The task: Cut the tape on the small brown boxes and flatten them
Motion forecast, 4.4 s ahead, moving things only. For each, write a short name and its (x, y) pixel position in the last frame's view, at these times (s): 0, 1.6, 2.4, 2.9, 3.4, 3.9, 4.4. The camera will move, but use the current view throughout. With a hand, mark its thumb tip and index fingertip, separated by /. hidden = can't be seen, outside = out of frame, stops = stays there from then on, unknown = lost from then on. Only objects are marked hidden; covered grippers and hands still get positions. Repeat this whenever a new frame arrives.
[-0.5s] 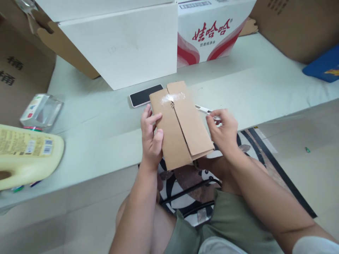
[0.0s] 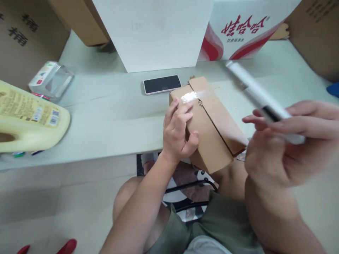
small brown cardboard box: (208, 126) (207, 124) (184, 106) (188, 102) (189, 104) (183, 129) (171, 111)
white utility knife: (263, 101) (285, 113) (222, 116) stops
left hand: (199, 133)/(197, 119) (192, 130)/(192, 118) (155, 112)/(161, 109) (150, 109)/(145, 109) (164, 112)/(155, 104) (150, 114)/(143, 117) (114, 100)/(128, 98)
right hand: (256, 131)/(251, 131) (296, 127)/(281, 118) (225, 116)/(213, 116) (215, 133)/(221, 108) (228, 116)/(224, 116) (244, 116)/(232, 121) (230, 114)/(226, 113)

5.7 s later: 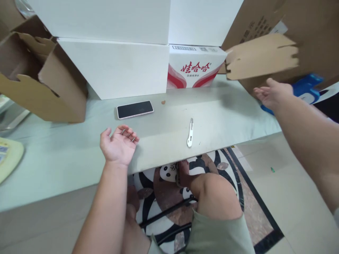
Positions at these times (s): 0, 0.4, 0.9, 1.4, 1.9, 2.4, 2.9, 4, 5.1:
small brown cardboard box: (261, 58) (225, 76) stops
small brown cardboard box: (45, 81) (45, 81) (45, 81) (45, 81) (60, 96) (148, 142) (153, 139) (154, 140) (143, 119)
left hand: (110, 126)/(122, 129) (108, 128)/(121, 131) (76, 137)/(95, 141) (42, 146)/(61, 149) outside/(13, 176) (55, 155)/(84, 138) (95, 134)/(111, 145) (117, 134)/(123, 131) (118, 130)/(127, 130)
right hand: (263, 75)/(259, 85) (221, 128)/(222, 123) (220, 129)/(219, 129) (109, 105)/(98, 94) (87, 109)/(73, 108) (178, 144)/(171, 138) (180, 144)/(196, 128) (180, 148)/(174, 144) (159, 162)/(159, 137)

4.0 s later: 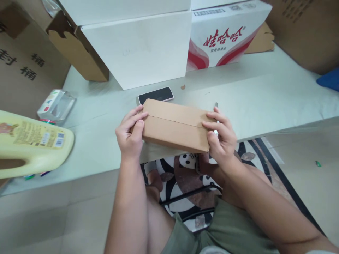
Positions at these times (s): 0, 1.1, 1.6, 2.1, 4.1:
small brown cardboard box: (176, 126) (163, 104) (183, 113) (182, 115) (188, 110)
white utility knife: (216, 116) (216, 116) (216, 116) (216, 116) (207, 159)
left hand: (142, 119)/(147, 115) (142, 115)/(149, 116) (168, 125)/(174, 126) (172, 128)/(171, 131) (195, 148)/(184, 131)
right hand: (208, 132)/(201, 127) (185, 146)/(184, 121) (199, 145)/(198, 129) (200, 141)/(194, 135) (204, 174)/(208, 172)

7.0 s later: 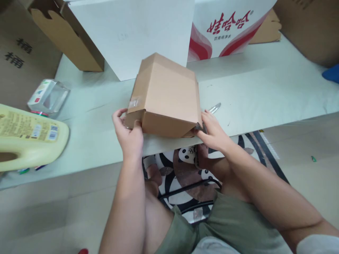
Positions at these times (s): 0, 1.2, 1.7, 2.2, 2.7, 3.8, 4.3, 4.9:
small brown cardboard box: (167, 97) (171, 107) (166, 123) (156, 118) (152, 112) (260, 76) hidden hidden
left hand: (139, 121)/(125, 110) (136, 123)/(132, 129) unknown
right hand: (194, 131)/(190, 118) (217, 110)/(209, 112) (226, 111)/(217, 115) (214, 110)/(213, 114) (205, 113)/(201, 115) (284, 100)/(280, 113) unknown

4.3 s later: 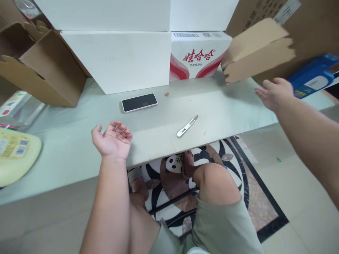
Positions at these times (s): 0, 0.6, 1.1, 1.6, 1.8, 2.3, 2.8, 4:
small brown cardboard box: (42, 71) (42, 71) (42, 71) (42, 71) (42, 71) (45, 80) (66, 107) (145, 152)
left hand: (100, 120)/(115, 124) (92, 126)/(108, 128) (73, 135)/(92, 138) (57, 146)/(75, 148) (55, 143)/(62, 154) (51, 150)/(46, 162) (26, 165)/(29, 170) (87, 135)/(78, 123)

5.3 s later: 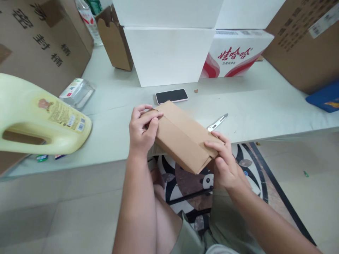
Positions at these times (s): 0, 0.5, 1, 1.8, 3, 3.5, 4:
small brown cardboard box: (184, 138) (177, 127) (197, 112) (189, 120) (176, 130) (176, 129) (181, 128)
white utility knife: (217, 123) (217, 123) (217, 123) (217, 123) (217, 123) (221, 127) (231, 125)
left hand: (157, 116)/(163, 115) (134, 112)/(141, 110) (156, 115)/(166, 131) (166, 122)/(163, 123) (162, 119)/(166, 111) (161, 119)/(165, 110) (164, 118)/(167, 110)
right hand: (215, 158)/(206, 143) (219, 151)/(211, 134) unknown

